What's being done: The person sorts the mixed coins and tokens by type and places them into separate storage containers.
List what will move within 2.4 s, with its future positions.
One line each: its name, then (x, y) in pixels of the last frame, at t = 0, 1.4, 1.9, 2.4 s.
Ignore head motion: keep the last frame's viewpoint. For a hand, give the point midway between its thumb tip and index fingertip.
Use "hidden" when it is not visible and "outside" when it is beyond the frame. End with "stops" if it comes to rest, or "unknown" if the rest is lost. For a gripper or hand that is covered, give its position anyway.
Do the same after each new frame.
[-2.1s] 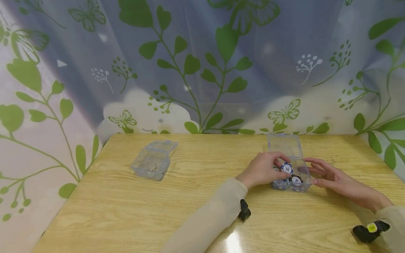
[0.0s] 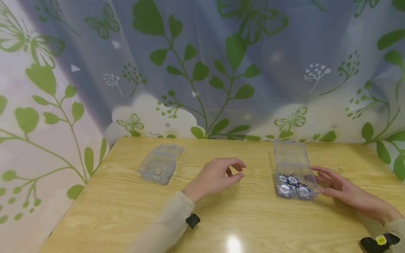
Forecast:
left hand: (243, 170) (207, 172) (205, 173) (202, 172)

